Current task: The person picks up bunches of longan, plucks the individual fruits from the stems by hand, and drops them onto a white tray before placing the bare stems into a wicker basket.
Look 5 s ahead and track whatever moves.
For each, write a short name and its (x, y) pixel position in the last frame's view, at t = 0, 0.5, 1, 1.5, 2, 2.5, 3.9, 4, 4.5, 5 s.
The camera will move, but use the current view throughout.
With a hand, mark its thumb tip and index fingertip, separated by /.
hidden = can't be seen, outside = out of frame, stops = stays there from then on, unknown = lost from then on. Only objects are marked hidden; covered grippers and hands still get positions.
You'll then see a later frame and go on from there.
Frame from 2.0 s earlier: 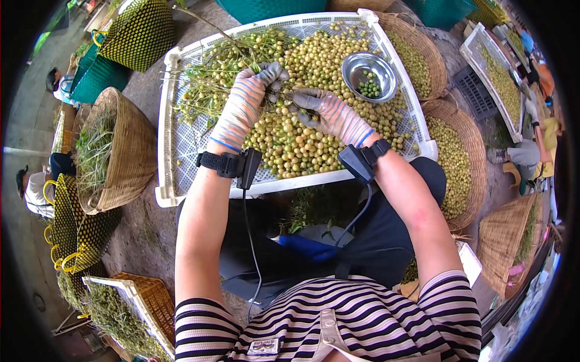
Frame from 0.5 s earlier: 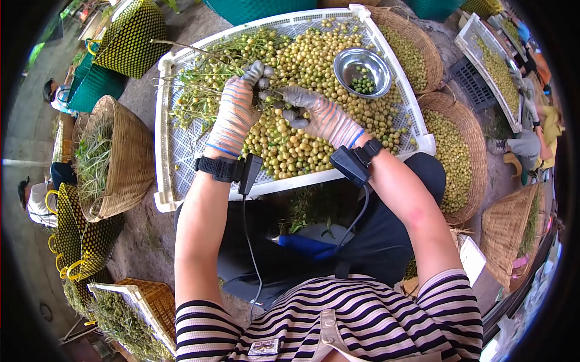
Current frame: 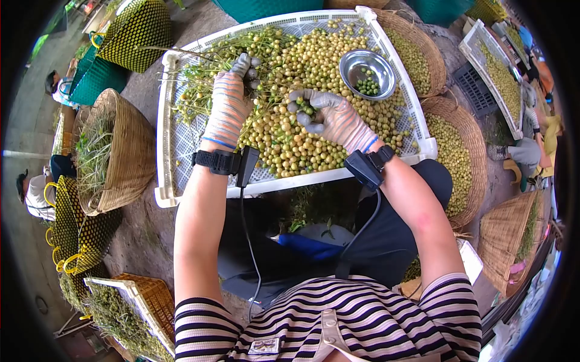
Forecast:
longan branch: (222, 65) (221, 65) (239, 62) (228, 70) (220, 69) hidden hidden hidden hidden hidden
longan branch: hidden hidden hidden hidden hidden hidden (247, 78) (247, 78) (249, 75) (267, 79)
left hand: (246, 55)/(255, 64) (250, 57)/(258, 63) (273, 61)/(277, 66) (261, 57)/(265, 61) (254, 54)/(263, 59) (153, 224)/(154, 228) (260, 77)/(261, 78) (261, 76)/(262, 79) (263, 74)/(261, 76) (281, 79)/(278, 80)
right hand: (313, 98)/(295, 97) (351, 62)/(351, 51) (293, 88)/(292, 97) (291, 93)/(287, 97) (309, 74)/(301, 80) (269, 93)/(267, 88) (285, 100)/(286, 92) (293, 101)/(299, 97) (280, 102)/(284, 87) (301, 94)/(304, 92)

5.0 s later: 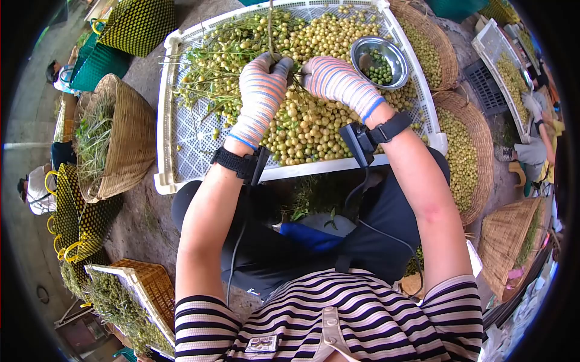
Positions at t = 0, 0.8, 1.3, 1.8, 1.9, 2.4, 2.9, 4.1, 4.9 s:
longan branch: (274, 62) (257, 55) (250, 56) (232, 52) (236, 53) (220, 59) (204, 62) (190, 81) (157, 83)
left hand: (289, 63)/(285, 63) (272, 52)/(271, 52) (264, 50)/(264, 49) (248, 46)/(247, 45) (253, 48)/(254, 46) (234, 50)/(235, 49) (214, 52)/(216, 54) (200, 70)/(202, 72) (168, 78)/(166, 72)
right hand: (310, 79)/(313, 77) (284, 88)/(301, 80) (295, 79)/(311, 74) (289, 91)/(281, 60) (267, 88)/(264, 75) (290, 82)/(296, 70) (313, 68)/(303, 50) (282, 84)/(274, 69) (250, 58)/(252, 45)

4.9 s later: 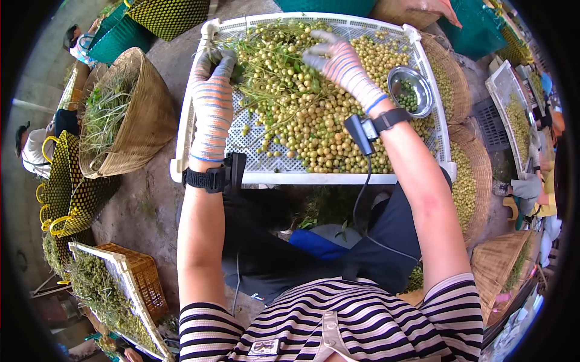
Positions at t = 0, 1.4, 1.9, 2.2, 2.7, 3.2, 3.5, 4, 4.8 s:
longan branch: hidden (309, 57) (276, 54) (229, 30) (316, 62) (320, 66) (312, 73) (333, 58) (328, 52)
leafy longan sprig: hidden hidden (366, 45) (361, 54) (338, 82) (336, 93) (329, 98) (342, 96) (346, 86)
left hand: (230, 58)/(229, 52) (330, 76)/(328, 73) (298, 68)/(292, 64) (255, 43)/(239, 31) (341, 74)/(339, 76) (331, 81)/(341, 83) (315, 89)/(312, 92) (342, 70)/(346, 76) (344, 62)/(348, 65)
right hand: (305, 62)/(308, 51) (333, 65)/(339, 68) (364, 43)/(364, 41) (361, 51)/(359, 52) (351, 74)/(346, 70) (357, 78)/(351, 75) (338, 97)/(345, 87) (396, 82)/(396, 67) (362, 106)/(342, 101)

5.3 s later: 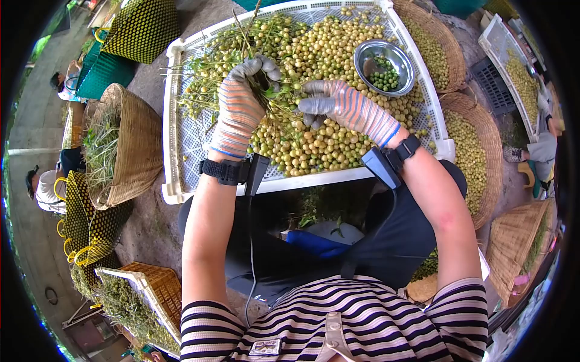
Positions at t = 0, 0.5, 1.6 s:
leafy longan sprig: (275, 94) (280, 98) (288, 107)
left hand: (255, 60)/(267, 66) (261, 71)/(271, 79) (269, 79)/(280, 88)
right hand: (303, 103)/(298, 97) (304, 88)/(300, 95) (311, 107)/(303, 104)

